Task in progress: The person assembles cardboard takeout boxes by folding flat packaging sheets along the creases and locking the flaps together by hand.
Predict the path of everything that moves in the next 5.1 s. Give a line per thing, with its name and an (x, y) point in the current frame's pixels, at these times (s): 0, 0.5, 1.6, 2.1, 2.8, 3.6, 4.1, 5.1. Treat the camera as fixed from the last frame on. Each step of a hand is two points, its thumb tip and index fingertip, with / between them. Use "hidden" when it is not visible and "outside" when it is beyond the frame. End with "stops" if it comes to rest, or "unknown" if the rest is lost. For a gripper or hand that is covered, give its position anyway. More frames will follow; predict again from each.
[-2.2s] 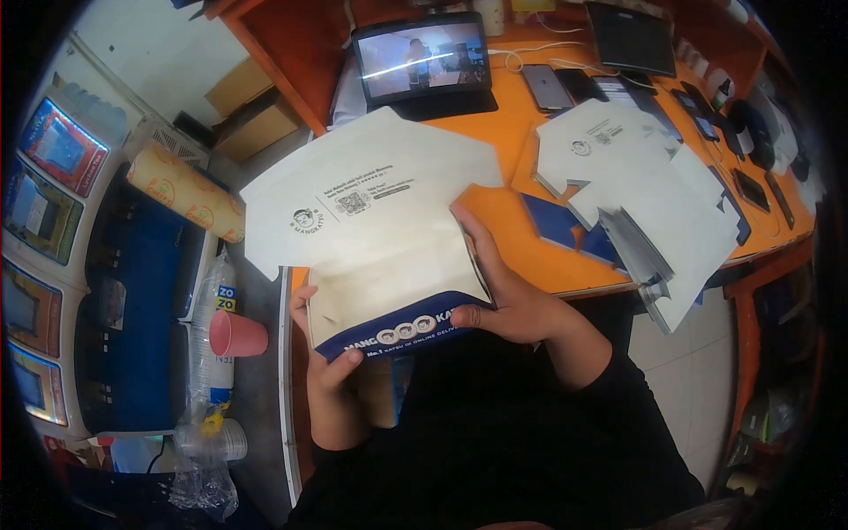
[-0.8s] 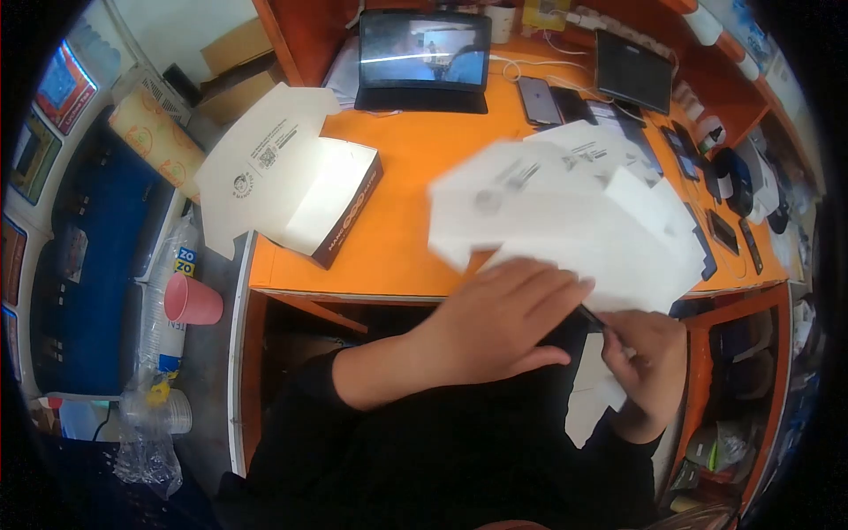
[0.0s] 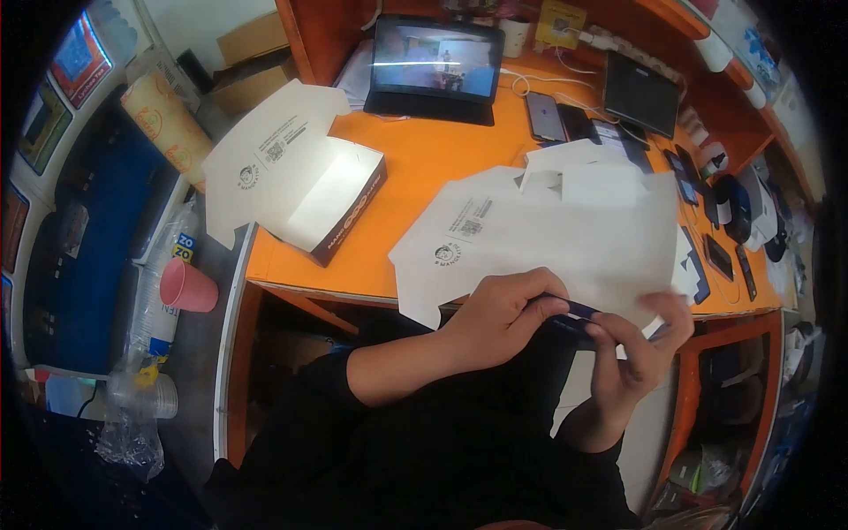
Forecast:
white and navy takeout box: (550, 245) (558, 247) (665, 192) (616, 232) (602, 222) (485, 284) (485, 246) (490, 176)
left hand: (561, 308)/(561, 303) (522, 326)/(526, 309) (652, 366)/(657, 334) (584, 361)/(585, 313) (573, 312)/(588, 267) (421, 252)/(416, 235) (418, 380)/(388, 224) (436, 259)/(423, 200)
right hand: (603, 329)/(619, 310) (696, 325)/(689, 272) (693, 385)/(734, 351) (616, 323)/(623, 320) (618, 327)/(644, 278) (545, 293)/(572, 251) (592, 322)/(566, 243) (742, 275)/(758, 260)

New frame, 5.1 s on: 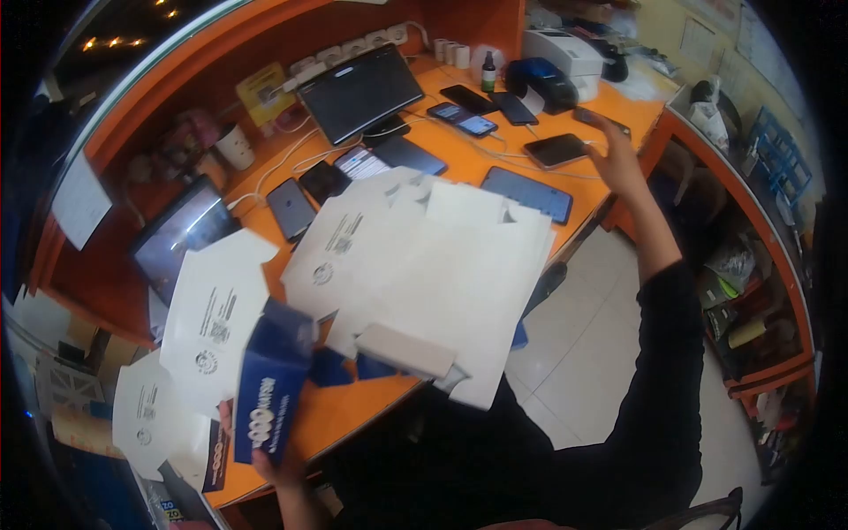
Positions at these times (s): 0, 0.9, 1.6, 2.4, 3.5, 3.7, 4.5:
white and navy takeout box: (245, 351) (227, 363) (215, 360) (229, 359) (120, 407) (130, 427) (170, 429)
left hand: (252, 453)/(230, 402) (254, 453)/(229, 414) (251, 437)/(214, 415) (271, 440)/(213, 422) (213, 493)/(191, 481) (222, 483)/(204, 473) (228, 484)/(220, 483)
right hand: (586, 149)/(591, 115) (595, 134)/(593, 110) (590, 115)/(591, 122) (556, 97)/(561, 64) (112, 479)/(113, 441) (127, 483)/(126, 458) (202, 485)/(207, 471)

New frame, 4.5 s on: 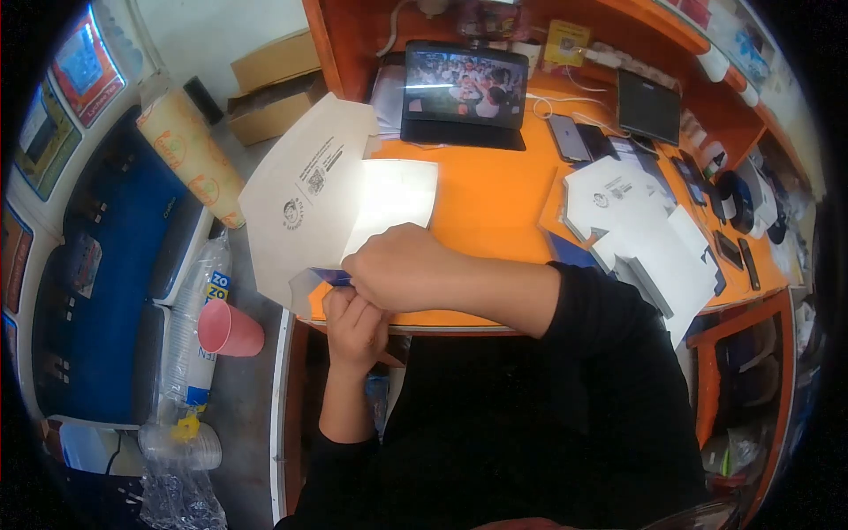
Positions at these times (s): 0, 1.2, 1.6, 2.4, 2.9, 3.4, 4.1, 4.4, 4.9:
white and navy takeout box: (355, 205) (332, 209) stops
white and navy takeout box: (643, 232) (643, 232) (640, 239) (644, 260) (649, 259) (663, 282) (696, 265) (698, 250) (711, 256)
left hand: (384, 305)/(388, 297) (378, 307)/(373, 297) (450, 339)/(445, 324) (653, 323)/(669, 309) (675, 285)/(670, 281) (670, 331)/(664, 327) (729, 330)/(722, 343) (734, 356)/(717, 364) (712, 377)/(721, 350)
right hand: (363, 286)/(377, 275) (668, 285)/(666, 278) (661, 283)/(654, 280) (674, 334)/(673, 313) (729, 335)/(738, 325) (751, 327)/(747, 300) (683, 483)/(721, 429) (723, 438)/(738, 371) (721, 391)/(747, 355)

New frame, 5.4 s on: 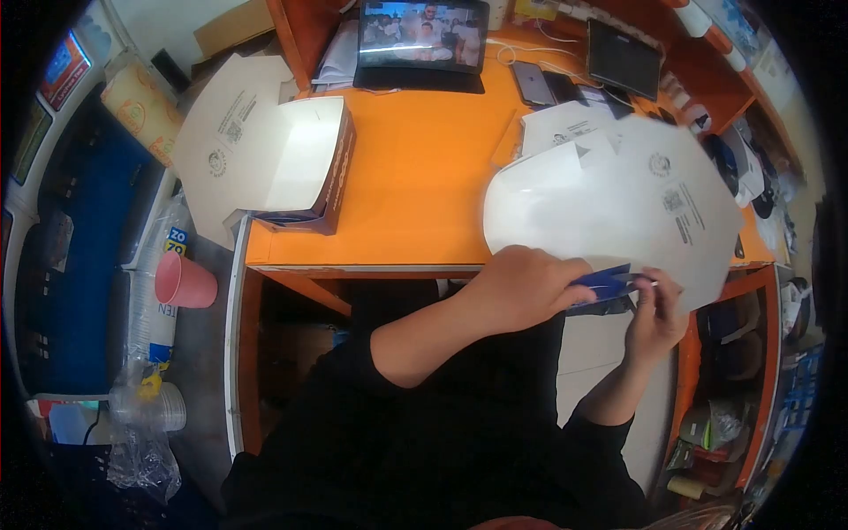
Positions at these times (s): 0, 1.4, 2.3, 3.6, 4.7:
white and navy takeout box: (616, 212) (505, 258) (503, 215) (256, 134) (275, 147)
left hand: (585, 303)/(576, 279) (428, 222)/(421, 206) (459, 325)/(422, 224) (304, 254)/(287, 249) (296, 247)/(294, 252)
right hand: (644, 280)/(646, 272) (564, 241)/(572, 222) (539, 329)/(583, 221) (247, 219)/(250, 206) (265, 240)/(275, 205)

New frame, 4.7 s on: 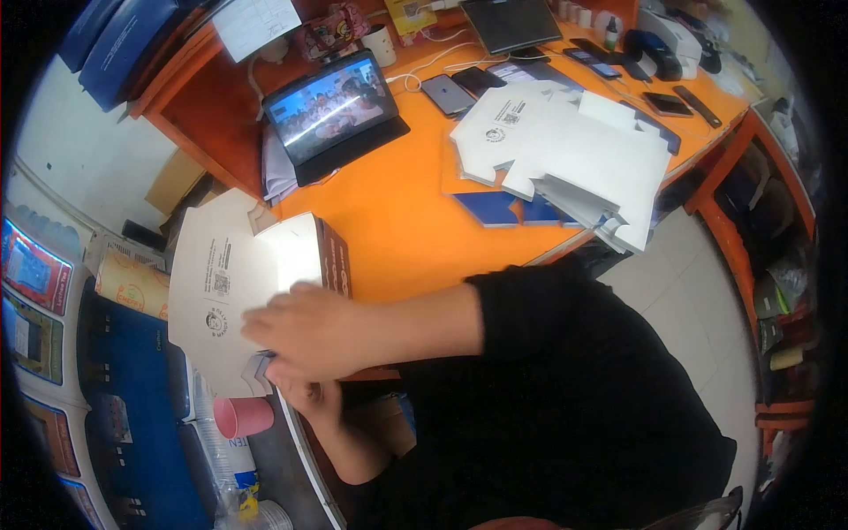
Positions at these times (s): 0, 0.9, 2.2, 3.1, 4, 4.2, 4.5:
white and navy takeout box: (570, 152) (569, 140) (516, 249) (571, 155) (595, 126) (579, 174) (572, 169)
left hand: (314, 353)/(313, 358) (391, 372)/(361, 362) (527, 291)/(531, 289) (591, 332)/(595, 229) (643, 265)/(644, 243) (589, 267)/(588, 255) (587, 273)/(581, 262)
right hand: (281, 363)/(277, 331) (599, 166)/(594, 168) (592, 270)/(603, 257) (680, 415)/(707, 409) (683, 254)/(704, 198) (677, 212)/(679, 182) (639, 239)/(638, 235)

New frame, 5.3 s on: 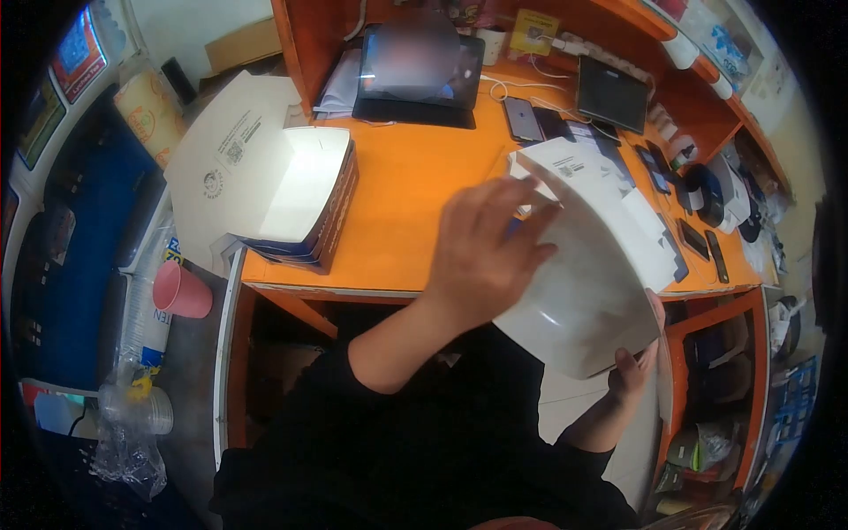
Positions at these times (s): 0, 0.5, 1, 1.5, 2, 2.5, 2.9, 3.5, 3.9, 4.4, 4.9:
white and navy takeout box: (583, 272) (530, 286) (561, 291) (540, 260) (512, 211) (325, 70) (252, 144) (266, 170) (253, 176) stops
flat white and navy box sheet: (616, 199) (616, 199) (616, 199) (616, 199) (616, 199) (616, 199) (616, 199) (616, 199) (616, 199) (576, 212) (569, 219)
left hand: (551, 250)/(552, 211) (479, 247)/(477, 229) (486, 381)/(512, 270) (483, 366)/(473, 243) (477, 336)/(414, 224) (307, 250)/(278, 224) (298, 257)/(278, 252) (289, 263)/(282, 255) (297, 259)/(281, 248) (339, 350)/(347, 306) (323, 469)/(529, 483)
right hand: (617, 343)/(646, 290) (581, 317)/(594, 275) (622, 319)/(604, 289) (616, 358)/(598, 292) (578, 328)/(606, 239) (258, 135)/(287, 95) (248, 214)/(245, 198) (240, 257)/(280, 250) (407, 211)/(403, 198) (594, 259)/(593, 248) (600, 254)/(597, 250)

